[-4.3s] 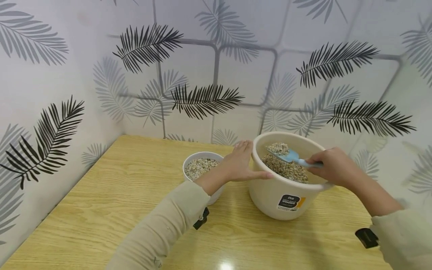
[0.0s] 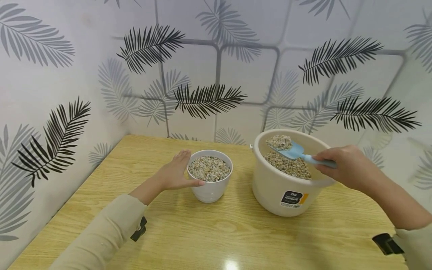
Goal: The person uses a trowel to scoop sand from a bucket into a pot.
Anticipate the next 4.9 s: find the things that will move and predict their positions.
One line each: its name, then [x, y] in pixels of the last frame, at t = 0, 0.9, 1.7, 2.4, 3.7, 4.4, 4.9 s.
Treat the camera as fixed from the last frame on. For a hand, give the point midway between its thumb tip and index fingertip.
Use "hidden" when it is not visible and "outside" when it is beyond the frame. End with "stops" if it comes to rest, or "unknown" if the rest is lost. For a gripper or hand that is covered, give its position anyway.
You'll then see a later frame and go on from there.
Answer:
light blue plastic trowel: [298, 152] [285, 152] [258, 155] [233, 162] [222, 162] [222, 161] [226, 162]
right hand: [307, 162] [295, 161] [270, 164] [245, 167] [237, 164] [240, 163] [244, 163]

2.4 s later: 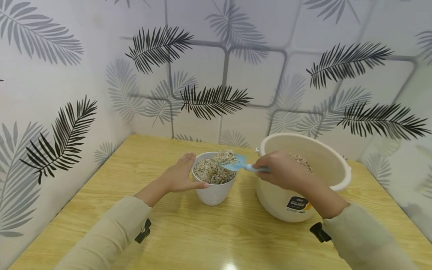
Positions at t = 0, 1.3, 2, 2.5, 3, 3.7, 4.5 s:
light blue plastic trowel: [241, 164] [229, 164] [230, 163] [233, 163] [231, 163] [233, 157] [226, 162]
right hand: [253, 170] [245, 166] [248, 165] [252, 165] [250, 163] [252, 161] [244, 165]

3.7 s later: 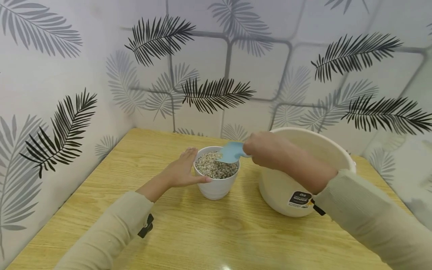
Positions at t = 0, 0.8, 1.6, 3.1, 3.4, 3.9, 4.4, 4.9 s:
light blue plastic trowel: [236, 152] [229, 157] [240, 165] [235, 165] [234, 162] [223, 163] [230, 159] [233, 159]
right hand: [255, 156] [247, 160] [258, 164] [253, 166] [253, 164] [244, 165] [248, 162] [255, 162]

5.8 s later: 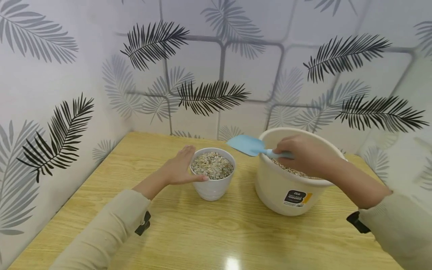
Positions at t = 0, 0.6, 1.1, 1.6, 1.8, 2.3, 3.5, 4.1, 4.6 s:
light blue plastic trowel: [257, 148] [291, 150] [307, 157] [315, 163] [315, 165] [312, 171] [299, 170] [292, 159] [297, 154]
left hand: [204, 159] [219, 154] [241, 152] [259, 152] [262, 152] [264, 152] unknown
right hand: [273, 158] [305, 160] [320, 167] [325, 170] [322, 170] [322, 164] [309, 164] [299, 160] [304, 163]

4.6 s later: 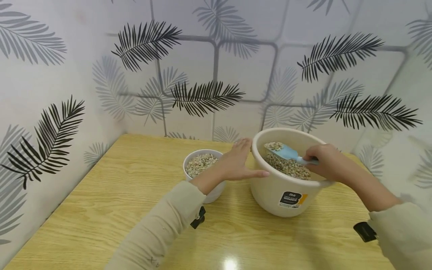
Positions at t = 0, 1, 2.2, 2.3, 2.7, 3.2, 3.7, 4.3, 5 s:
light blue plastic trowel: [292, 154] [295, 152] [290, 151] [290, 151] [287, 150] [280, 149] [260, 152] [234, 159] [223, 162]
left hand: [258, 152] [236, 154] unknown
right hand: [299, 164] [304, 163] [299, 163] [298, 162] [297, 160] [291, 160] [274, 163] [249, 168] [240, 160]

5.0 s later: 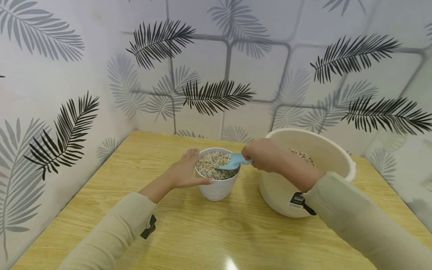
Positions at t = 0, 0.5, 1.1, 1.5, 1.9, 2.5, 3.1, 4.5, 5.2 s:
light blue plastic trowel: [235, 160] [232, 156] [231, 154] [233, 155] [229, 157] [231, 160] [241, 164] [279, 149] [302, 155]
right hand: [252, 159] [247, 149] [246, 145] [251, 149] [246, 156] [247, 158] [260, 161] [296, 156] [316, 163]

